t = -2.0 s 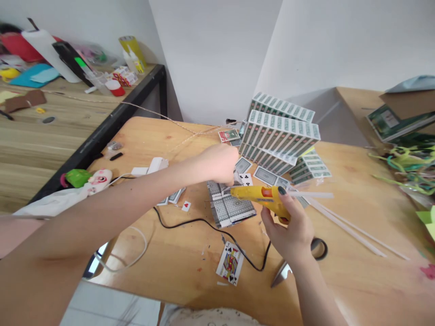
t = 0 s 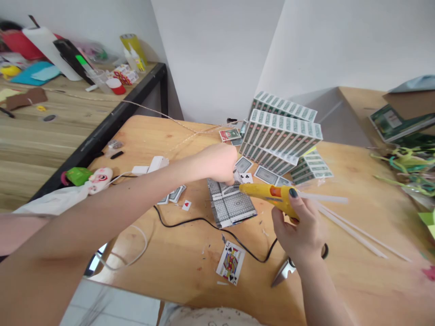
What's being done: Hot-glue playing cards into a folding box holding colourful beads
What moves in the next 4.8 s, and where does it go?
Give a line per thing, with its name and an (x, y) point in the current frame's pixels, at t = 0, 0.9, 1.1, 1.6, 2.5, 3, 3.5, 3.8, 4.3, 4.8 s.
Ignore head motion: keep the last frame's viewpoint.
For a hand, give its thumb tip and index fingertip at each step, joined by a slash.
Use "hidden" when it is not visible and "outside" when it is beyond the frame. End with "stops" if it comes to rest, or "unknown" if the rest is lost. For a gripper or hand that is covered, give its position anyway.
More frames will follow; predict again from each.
yellow hot glue gun: (272, 195) (275, 196) (268, 194) (270, 192) (285, 192) (285, 191) (306, 192) (321, 192) (320, 190) (316, 181)
folding box made of playing cards: (230, 197) (230, 198) (230, 198) (230, 198) (231, 198) (231, 198) (233, 197) (234, 196) (232, 204) (235, 209)
left hand: (230, 183)/(226, 181) (231, 184)/(226, 180) (231, 184)/(226, 181) (230, 185)/(227, 181) (230, 183)/(228, 181) (230, 183)/(227, 181) (228, 183)/(226, 183) (230, 184)/(230, 183) (237, 195)/(235, 199) (237, 203)/(235, 202)
right hand: (279, 206)/(284, 190) (288, 205)/(292, 197) (280, 202)/(287, 191) (279, 199)/(287, 183) (292, 201)/(300, 183) (295, 203)/(296, 185) (299, 203)/(330, 185) (303, 203)/(354, 187) (302, 202)/(347, 182) (301, 193)/(341, 173)

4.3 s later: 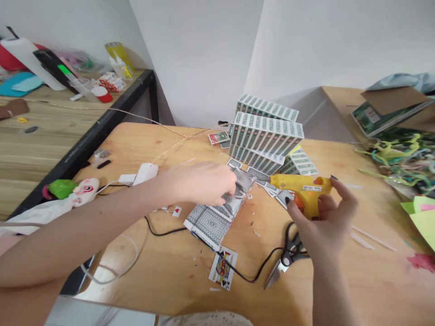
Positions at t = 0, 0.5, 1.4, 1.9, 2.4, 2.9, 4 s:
yellow hot glue gun: (303, 188) (299, 180) (255, 148) (259, 162) (290, 187) (265, 188) (257, 187)
folding box made of playing cards: (219, 208) (222, 213) (223, 212) (219, 207) (223, 200) (219, 201) (218, 201)
right hand: (287, 201)/(327, 180) (286, 193)/(322, 171) (248, 161)/(260, 141) (254, 175)/(265, 154) (277, 200)/(296, 180) (274, 206)/(266, 181) (276, 207)/(256, 182)

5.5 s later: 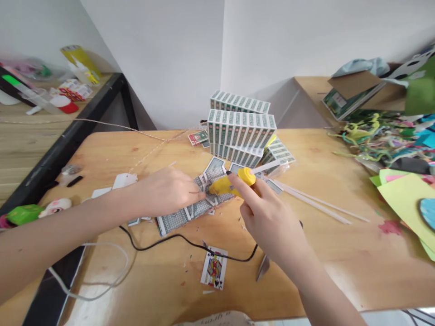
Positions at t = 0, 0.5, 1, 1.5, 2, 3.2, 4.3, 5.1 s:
right hand: (253, 200)/(231, 178) (240, 197)/(231, 176) (248, 199)/(230, 176) (248, 198)/(228, 176) (248, 197)/(227, 176) (239, 195)/(229, 175) (256, 198)/(234, 178) (257, 198)/(234, 180)

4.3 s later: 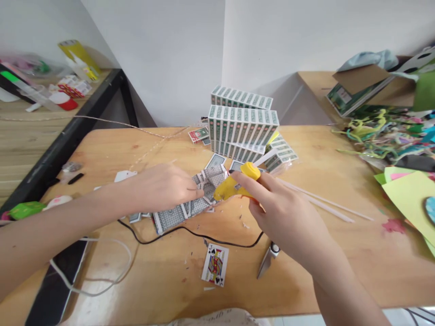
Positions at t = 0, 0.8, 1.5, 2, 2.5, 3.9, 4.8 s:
yellow hot glue gun: (237, 183) (239, 184) (238, 183) (241, 186) (240, 186) (232, 180) (228, 180)
left hand: (197, 194)/(197, 198) (197, 195)/(195, 198) (197, 194)/(194, 198) (197, 196)/(193, 198) (195, 192)/(195, 198) (183, 189)/(198, 196) (188, 189)/(198, 198)
right hand: (258, 196)/(235, 176) (258, 196)/(235, 177) (257, 196)/(236, 179) (260, 199)/(238, 181) (261, 199)/(238, 180) (245, 192)/(233, 171) (249, 194)/(227, 172)

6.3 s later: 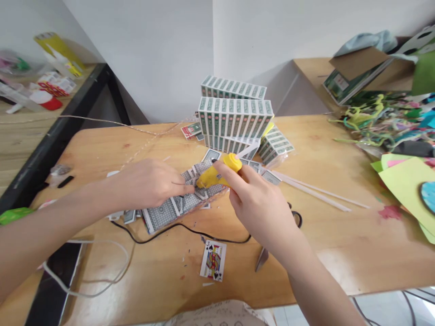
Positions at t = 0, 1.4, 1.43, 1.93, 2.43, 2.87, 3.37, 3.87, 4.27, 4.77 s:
yellow hot glue gun: (219, 172) (217, 169) (217, 169) (224, 178) (247, 181) (266, 177) (265, 175) (258, 178) (252, 180) (248, 178)
folding box made of playing cards: (182, 197) (182, 197) (182, 197) (183, 195) (184, 193) (183, 183) (186, 186) (182, 182) (175, 186) (177, 187)
left hand: (178, 187)/(190, 195) (179, 185)/(192, 193) (178, 185)/(192, 192) (178, 182)/(192, 191) (173, 185)/(189, 190) (177, 178)/(184, 180) (187, 181)/(190, 181) (182, 174)/(182, 175) (176, 175)/(177, 174) (176, 174)/(175, 174)
right hand: (240, 187)/(217, 165) (237, 183)/(212, 164) (237, 183)/(212, 164) (244, 193)/(218, 174) (262, 197)/(244, 175) (264, 190)/(265, 165) (256, 189)/(268, 164) unknown

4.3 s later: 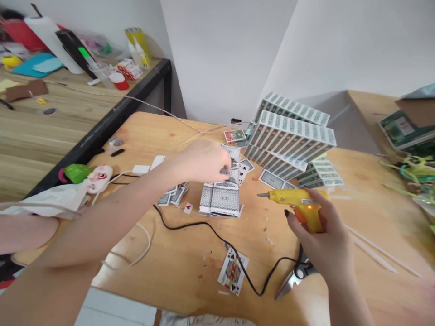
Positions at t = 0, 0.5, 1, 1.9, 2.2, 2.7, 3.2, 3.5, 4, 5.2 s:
yellow hot glue gun: (300, 203) (298, 199) (272, 189) (266, 187) (266, 187) (263, 189) (264, 189) (263, 190) (263, 189) (257, 192)
folding box made of playing cards: (222, 185) (222, 186) (223, 194) stops
right hand: (290, 212)/(305, 193) (288, 209)/(304, 191) (271, 199)/(277, 179) (268, 199)/(267, 177) (270, 202)/(268, 177) (268, 203)/(264, 178) (269, 204)/(265, 177) (269, 204)/(264, 177) (269, 203)/(265, 176) (267, 206)/(260, 185)

